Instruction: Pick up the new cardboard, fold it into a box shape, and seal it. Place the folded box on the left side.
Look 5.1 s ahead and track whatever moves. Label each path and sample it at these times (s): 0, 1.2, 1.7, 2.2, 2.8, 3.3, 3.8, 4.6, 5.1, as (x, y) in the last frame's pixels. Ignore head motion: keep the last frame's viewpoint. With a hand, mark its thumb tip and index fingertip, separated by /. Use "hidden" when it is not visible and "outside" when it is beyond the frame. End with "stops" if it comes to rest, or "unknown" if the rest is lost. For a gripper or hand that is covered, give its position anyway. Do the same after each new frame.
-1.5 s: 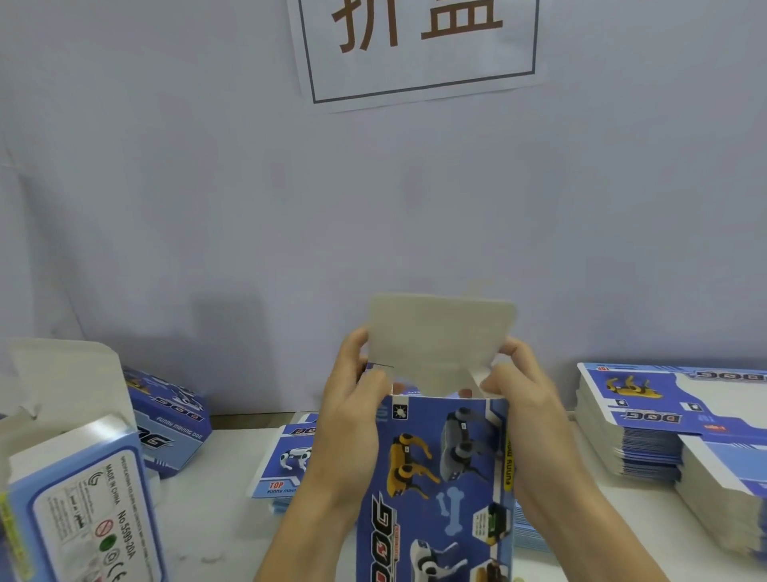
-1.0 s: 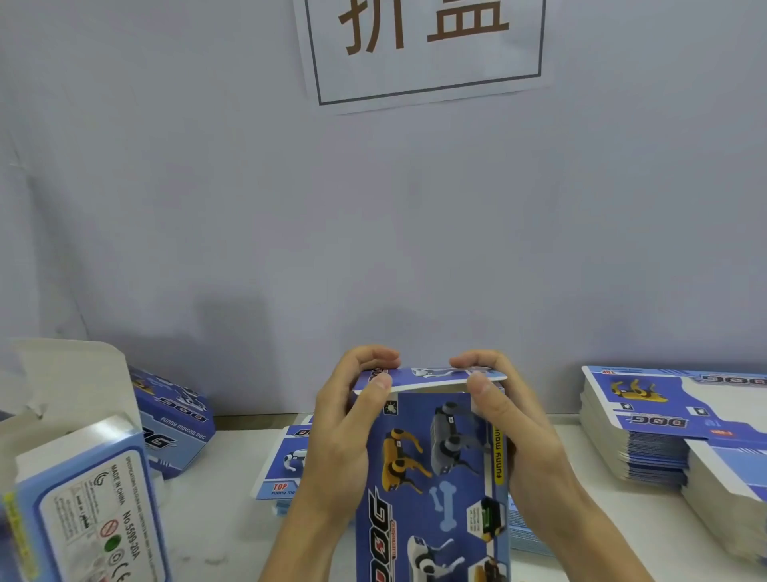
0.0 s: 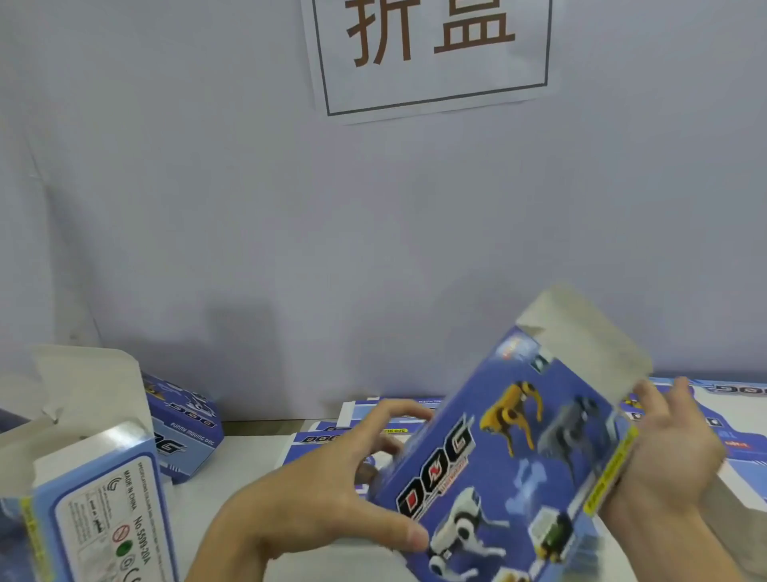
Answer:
blue robot dog toy box: (372, 438) (417, 464) (405, 366) (492, 375) (494, 373) (491, 326) (530, 338) (470, 454) (468, 458)
left hand: (430, 537)/(437, 414) (407, 507)/(406, 458) (388, 374)/(394, 385) (373, 347)/(335, 301) (498, 404)/(457, 346) (503, 400)/(434, 289) (516, 431)/(503, 317) (460, 385)/(405, 306) (417, 353)/(422, 336)
right hand: (665, 378)/(629, 371) (524, 399)/(499, 388) (459, 369)/(475, 353) (554, 364)/(531, 337) (549, 350)/(551, 311) (442, 357)/(468, 302) (462, 363)/(509, 310) (512, 360)/(543, 275) (490, 353)/(487, 309)

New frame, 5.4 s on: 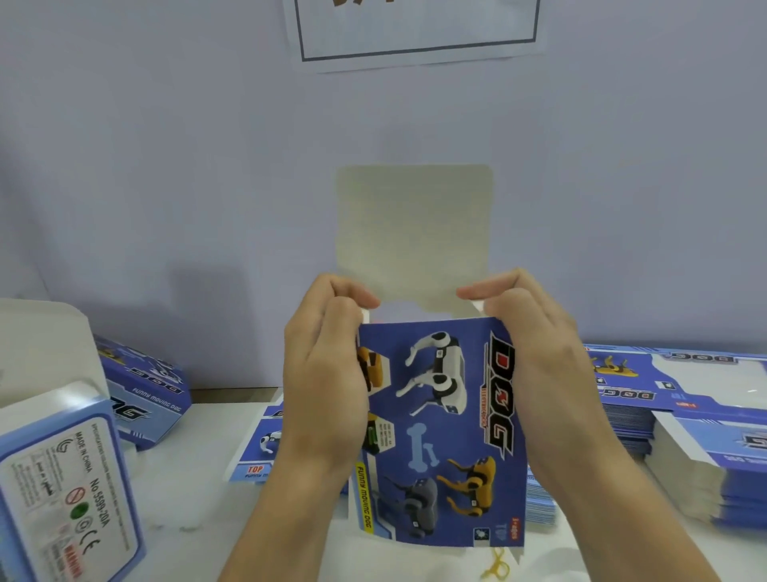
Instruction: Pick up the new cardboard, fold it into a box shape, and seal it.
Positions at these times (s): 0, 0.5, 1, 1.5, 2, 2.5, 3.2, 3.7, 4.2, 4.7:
blue robot dog toy box: (439, 426) (439, 420) (436, 411) (437, 408) (430, 409) (428, 410) (438, 408) stops
left hand: (357, 310)/(381, 306) (338, 280)/(383, 293) (364, 300)/(393, 288) (390, 301)/(385, 271) (383, 305)/(389, 282) (372, 314)/(382, 310) (399, 333)/(402, 307) (399, 327)/(413, 316) (428, 333)/(422, 309) (431, 359)/(424, 322)
right hand: (494, 302)/(460, 302) (515, 302)/(482, 295) (501, 318)/(461, 296) (482, 302)/(471, 278) (477, 302)/(473, 290) (478, 300)/(466, 303) (497, 317)/(479, 312) (476, 332)/(473, 320) (469, 336)/(474, 310) (467, 336)/(468, 330)

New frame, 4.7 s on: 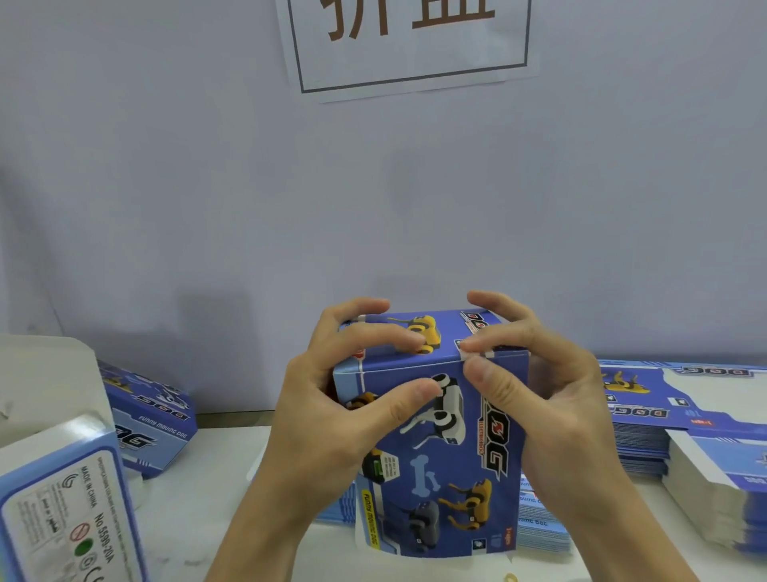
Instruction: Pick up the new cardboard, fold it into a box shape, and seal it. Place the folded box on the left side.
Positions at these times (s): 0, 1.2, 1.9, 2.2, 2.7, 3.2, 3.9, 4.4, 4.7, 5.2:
blue robot dog toy box: (439, 437) (470, 329) (442, 454) (428, 464) (432, 477) (429, 468) (438, 470) (488, 462) (70, 111) hidden
blue robot dog toy box: (285, 452) (285, 452) (285, 452) (285, 452) (285, 452) (285, 452) (285, 452) (285, 452) (285, 452) (411, 447)
left hand: (431, 390)/(423, 351) (470, 382)/(431, 368) (414, 357)/(371, 301) (401, 345)/(394, 331) (373, 356)/(368, 295) (376, 365)/(387, 345) (391, 342)/(410, 340) (421, 478)/(428, 376) (210, 289)/(201, 270) (401, 481)/(396, 430)
right hand: (467, 364)/(468, 359) (502, 321)/(581, 312) (452, 368)/(473, 311) (465, 361)/(452, 318) (480, 368)/(460, 307) (459, 364)/(458, 370) (495, 342)/(474, 346) (639, 384)/(627, 371) (627, 397)/(597, 366) (563, 384)/(548, 368)

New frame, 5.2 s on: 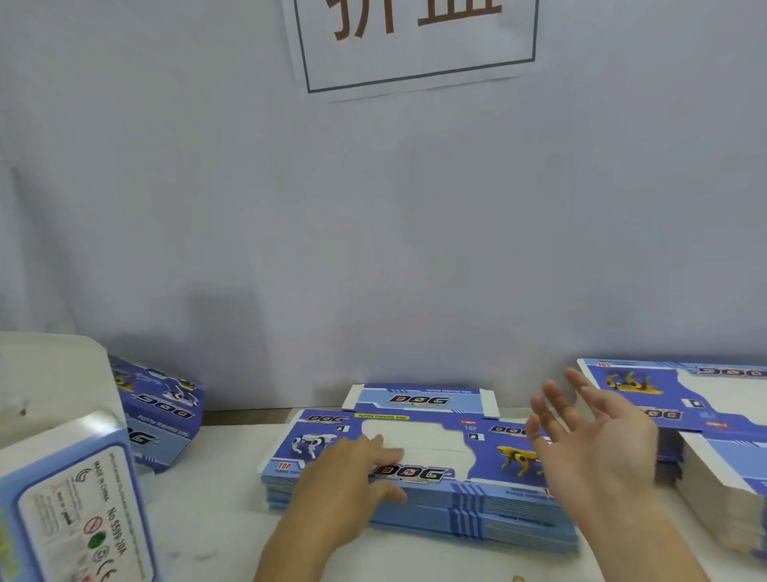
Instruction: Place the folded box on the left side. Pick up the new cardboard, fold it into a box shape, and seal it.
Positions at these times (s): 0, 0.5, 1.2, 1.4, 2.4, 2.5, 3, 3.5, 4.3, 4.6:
blue robot dog toy box: (417, 446) (431, 331) (456, 405) (450, 402) (434, 370) (419, 388) (447, 418) (451, 437) (453, 450) (441, 435)
left hand: (407, 481)/(402, 429) (411, 365)/(420, 375) (422, 373)/(371, 322) (477, 413)/(448, 328) (380, 307)/(348, 274) (386, 318)/(327, 271) (455, 352)/(377, 274) (459, 358)/(406, 317) (370, 325)/(388, 315) (371, 335)/(379, 304)
right hand: (572, 385)/(556, 368) (418, 362)/(458, 327) (517, 352)/(517, 331) (496, 361)/(484, 300) (466, 352)/(464, 330) (452, 376)/(454, 346) (473, 339)/(540, 244) (492, 327)/(484, 316) (518, 325)/(498, 330) (499, 346)/(472, 318)

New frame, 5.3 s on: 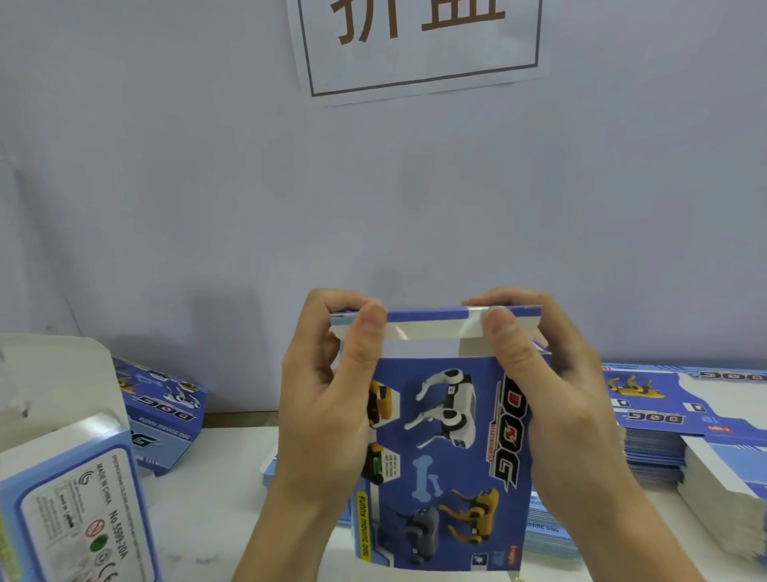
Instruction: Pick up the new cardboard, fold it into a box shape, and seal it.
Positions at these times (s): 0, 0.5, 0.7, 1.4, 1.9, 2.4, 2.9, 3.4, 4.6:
blue robot dog toy box: (443, 446) (445, 439) (442, 438) (439, 439) (437, 435) (443, 436) (442, 435) (459, 434) (498, 307)
left hand: (376, 307)/(382, 311) (390, 348)/(404, 340) (392, 342)/(398, 330) (395, 358)/(394, 345) (392, 352)/(395, 337) (417, 362)/(410, 350) (404, 362)/(400, 361) (464, 394)/(436, 338) (453, 378)/(412, 342)
right hand: (504, 322)/(476, 313) (482, 349)/(482, 337) (484, 333)/(483, 317) (484, 350)/(482, 330) (504, 318)/(480, 310) (512, 362)/(510, 346) (499, 373)/(509, 361) (520, 344)/(493, 331) (510, 331)/(518, 312)

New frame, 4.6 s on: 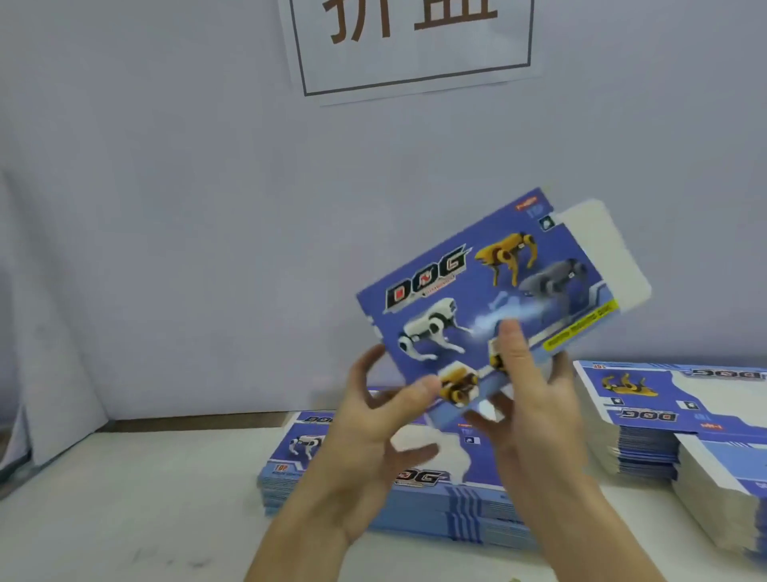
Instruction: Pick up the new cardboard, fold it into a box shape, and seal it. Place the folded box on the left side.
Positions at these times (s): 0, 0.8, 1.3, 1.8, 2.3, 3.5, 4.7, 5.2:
blue robot dog toy box: (491, 306) (433, 465) (434, 474) (437, 471) (441, 464) (458, 431) hidden hidden
left hand: (446, 378)/(406, 342) (411, 360)/(394, 331) (384, 358)/(357, 292) (378, 355)/(382, 344) (382, 352)/(387, 327) (378, 444)/(388, 368) (396, 501)/(397, 457) (397, 493)/(400, 457)
right hand: (502, 331)/(512, 312) (450, 369)/(457, 318) (481, 371)/(466, 305) (464, 344)/(446, 335) (496, 347)/(474, 325) (676, 412)/(641, 376) (480, 393)/(461, 384) (459, 390)/(439, 384)

